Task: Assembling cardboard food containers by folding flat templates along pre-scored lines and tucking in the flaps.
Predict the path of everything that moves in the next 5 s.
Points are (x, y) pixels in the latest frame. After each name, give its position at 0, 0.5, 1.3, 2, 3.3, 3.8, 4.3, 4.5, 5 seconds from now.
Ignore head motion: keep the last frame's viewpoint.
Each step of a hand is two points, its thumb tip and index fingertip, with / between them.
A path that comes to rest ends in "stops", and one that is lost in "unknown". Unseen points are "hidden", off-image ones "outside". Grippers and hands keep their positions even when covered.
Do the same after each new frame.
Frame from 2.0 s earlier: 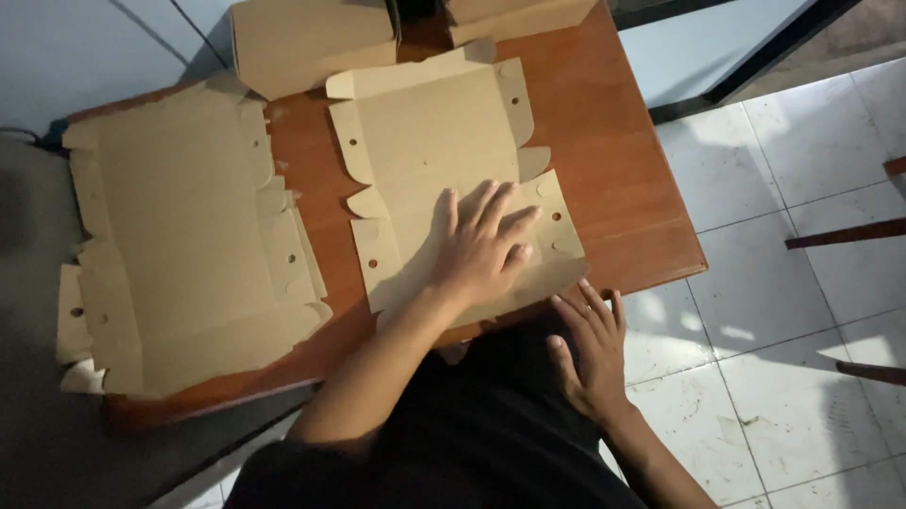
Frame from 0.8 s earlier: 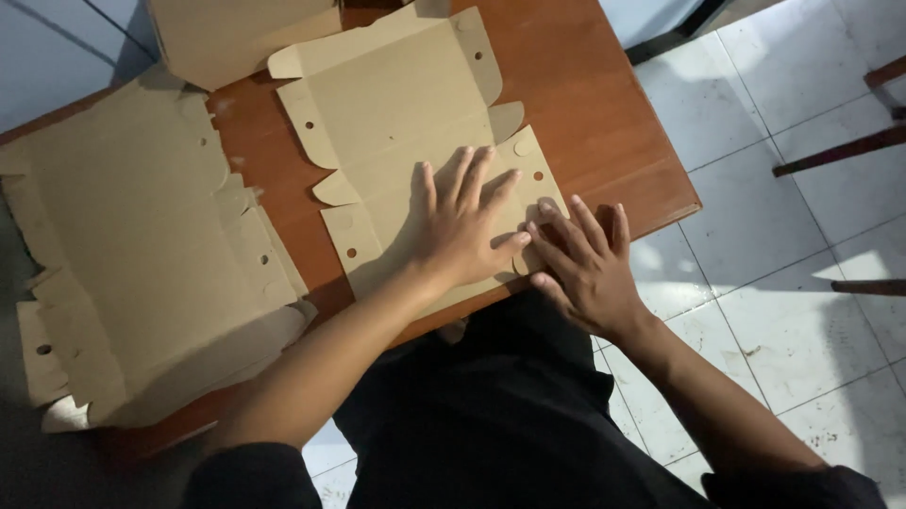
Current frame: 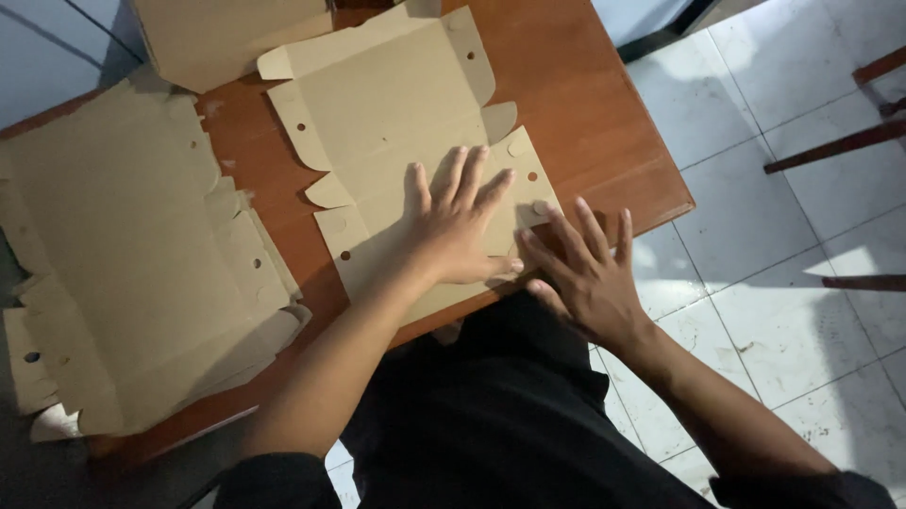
flat brown cardboard box template: (406, 163) (400, 173) (402, 166) (402, 167) (415, 164) (413, 157) (404, 161) (405, 156) (388, 147)
left hand: (521, 267)/(507, 174) (388, 217)/(391, 179) (418, 358)/(414, 316) (419, 371)/(409, 344) unknown
right hand: (525, 286)/(519, 236) (553, 269)/(569, 222) (425, 300)/(406, 283) (411, 352)/(399, 320) (434, 294)/(415, 266) (418, 285)/(408, 241) (398, 321)/(395, 301) (392, 310)/(412, 289) (399, 303)/(380, 278)

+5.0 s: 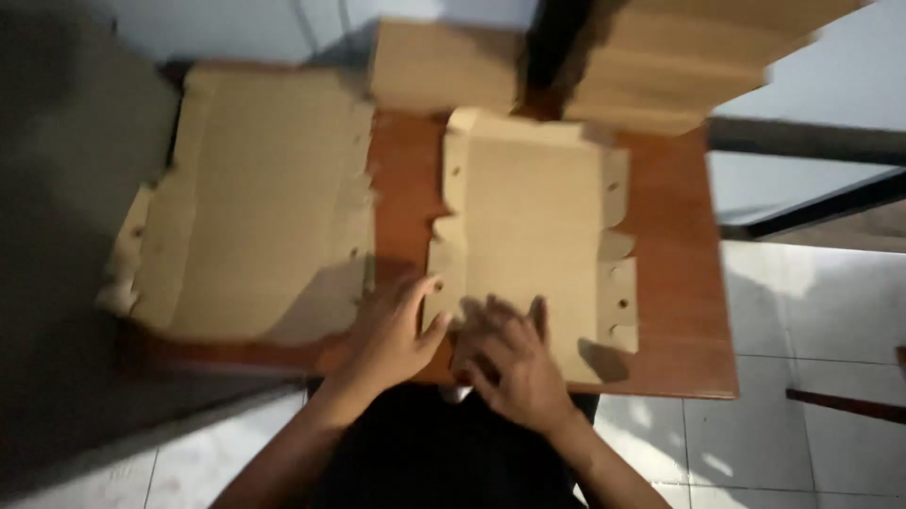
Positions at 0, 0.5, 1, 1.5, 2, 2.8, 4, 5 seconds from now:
left hand: (449, 313)/(441, 280) (445, 304)/(429, 264) (483, 352)/(496, 335) (431, 362)/(447, 334) (470, 403)/(473, 347) (475, 418)/(475, 352) (485, 430)/(474, 368) (476, 309)/(473, 267)
right hand: (464, 365)/(460, 336) (467, 373)/(471, 340) (503, 341)/(496, 325) (480, 348)/(491, 331) (469, 366)/(459, 327) (456, 360)/(456, 305) (453, 374)/(470, 310) (483, 323)/(489, 276)

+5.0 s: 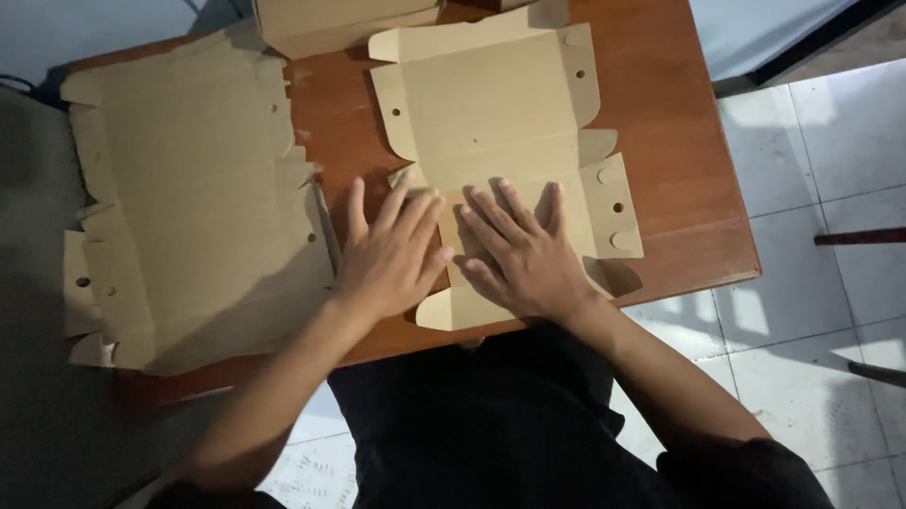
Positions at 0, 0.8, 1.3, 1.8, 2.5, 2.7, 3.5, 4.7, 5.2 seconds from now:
flat brown cardboard box template: (500, 168) (493, 190) (486, 191) (487, 195) (490, 194) (490, 190) (492, 189) (487, 190) (481, 190)
left hand: (452, 249)/(439, 203) (412, 246)/(391, 220) (437, 261)/(430, 219) (412, 256)/(425, 219) (397, 223)/(410, 200) (392, 223)/(406, 204) (394, 238)/(414, 204) (426, 201)/(423, 158) (423, 219)/(415, 194)
right hand: (463, 263)/(458, 209) (462, 290)/(455, 236) (458, 272)/(450, 224) (462, 279)/(438, 239) (451, 267)/(418, 218) (424, 246)/(417, 206) (419, 265)/(437, 234) (448, 229)/(439, 205) (412, 181)/(411, 154)

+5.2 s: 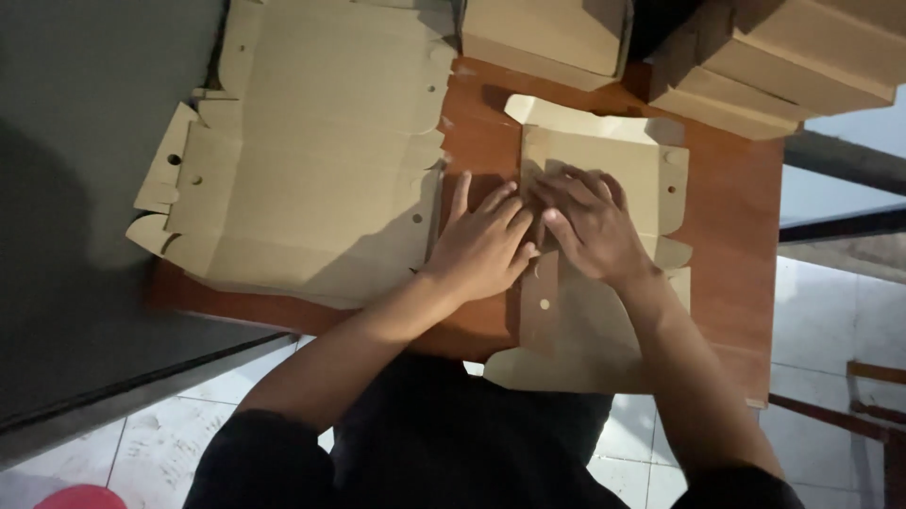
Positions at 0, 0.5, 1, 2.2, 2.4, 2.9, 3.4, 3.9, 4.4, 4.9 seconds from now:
flat brown cardboard box template: (595, 245) (592, 237) (591, 235) (599, 241) (601, 244) (608, 262) (653, 294) (656, 231) stops
left hand: (531, 247)/(526, 221) (505, 246)/(515, 220) (510, 254)/(519, 222) (518, 254)/(523, 227) (505, 228)/(531, 203) (520, 217)/(526, 185) (534, 367)/(567, 325) (520, 310)/(516, 278) (508, 299)/(516, 265) (504, 298)/(516, 263)
right hand: (543, 211)/(537, 186) (543, 235)/(545, 230) (538, 205)/(523, 183) (552, 206)/(559, 166) (544, 234)/(539, 219) (565, 247)/(562, 233) (612, 284)/(631, 230) (606, 245)/(615, 215) (511, 347)/(527, 302) (508, 348)/(526, 308)

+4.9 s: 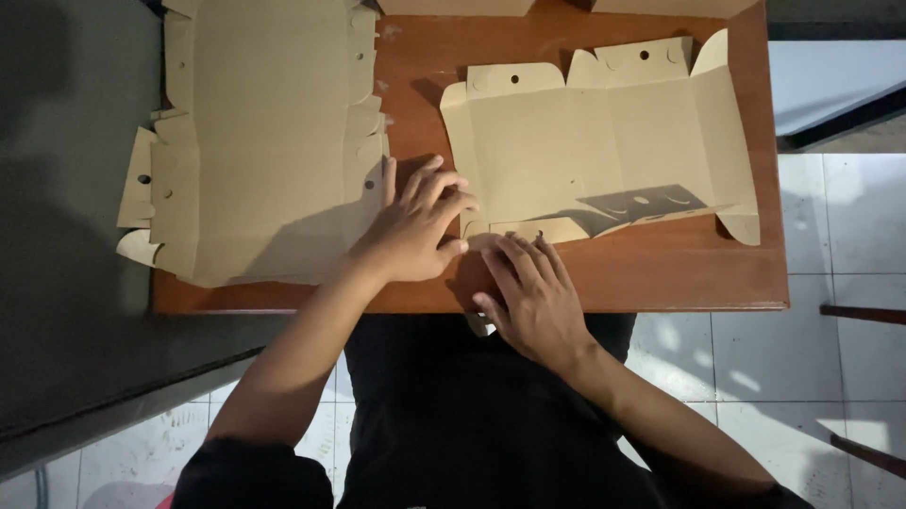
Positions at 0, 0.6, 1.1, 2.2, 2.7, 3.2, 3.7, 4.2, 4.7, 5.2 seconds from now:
flat brown cardboard box template: (593, 147) (592, 150) (588, 148) (514, 184) (512, 181) (512, 186) (514, 183) (513, 183) (515, 189) (519, 195)
left hand: (465, 247)/(471, 211) (467, 248)/(473, 211) (467, 243)/(468, 214) (505, 221)/(498, 182) (524, 187)/(511, 145) (494, 150)/(494, 121) (486, 149)/(481, 96) (488, 152)/(484, 103) (493, 152)/(486, 109) (486, 153)/(479, 106)
right hand: (469, 294)/(484, 252) (468, 299)/(475, 252) (476, 306)/(482, 260) (637, 104)/(640, 78) (496, 74)/(478, 27) (515, 97)/(495, 62) (572, 91)/(580, 57) (563, 84)/(557, 23) (555, 91)/(572, 41) (539, 138)/(559, 98)

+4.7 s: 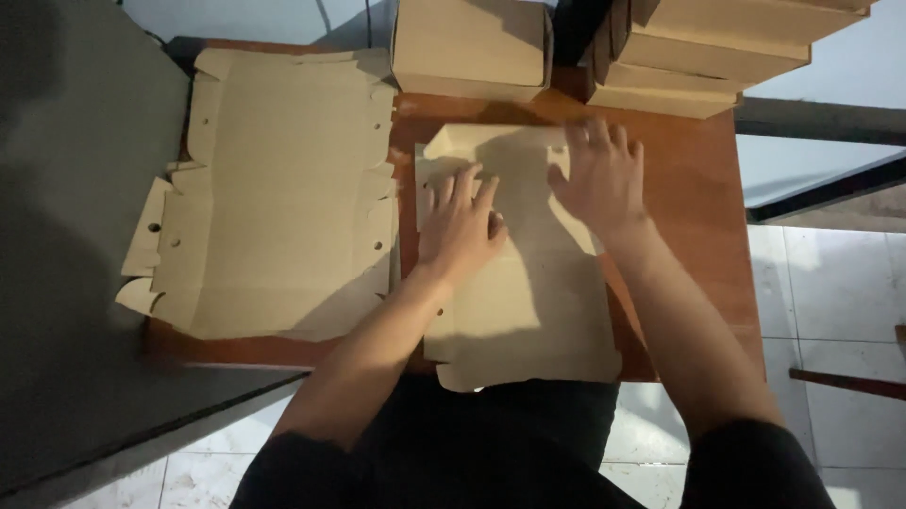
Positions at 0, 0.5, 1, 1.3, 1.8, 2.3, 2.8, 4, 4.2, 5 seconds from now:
left hand: (497, 221)/(492, 181) (491, 222)/(486, 179) (499, 217)/(487, 165) (497, 219)/(481, 166) (520, 212)/(533, 164) (476, 192)/(469, 155) (473, 192)/(467, 150) (471, 195)/(465, 145) (470, 193)/(464, 149) (501, 194)/(499, 158)
right hand: (555, 169)/(571, 128) (540, 211)/(559, 176) (467, 193)/(475, 155) (499, 183)/(503, 152) (521, 191)/(530, 159) (519, 196)/(521, 152) (538, 179)/(546, 150) (457, 194)/(467, 159) (485, 183)/(488, 147) (570, 182)/(578, 143)

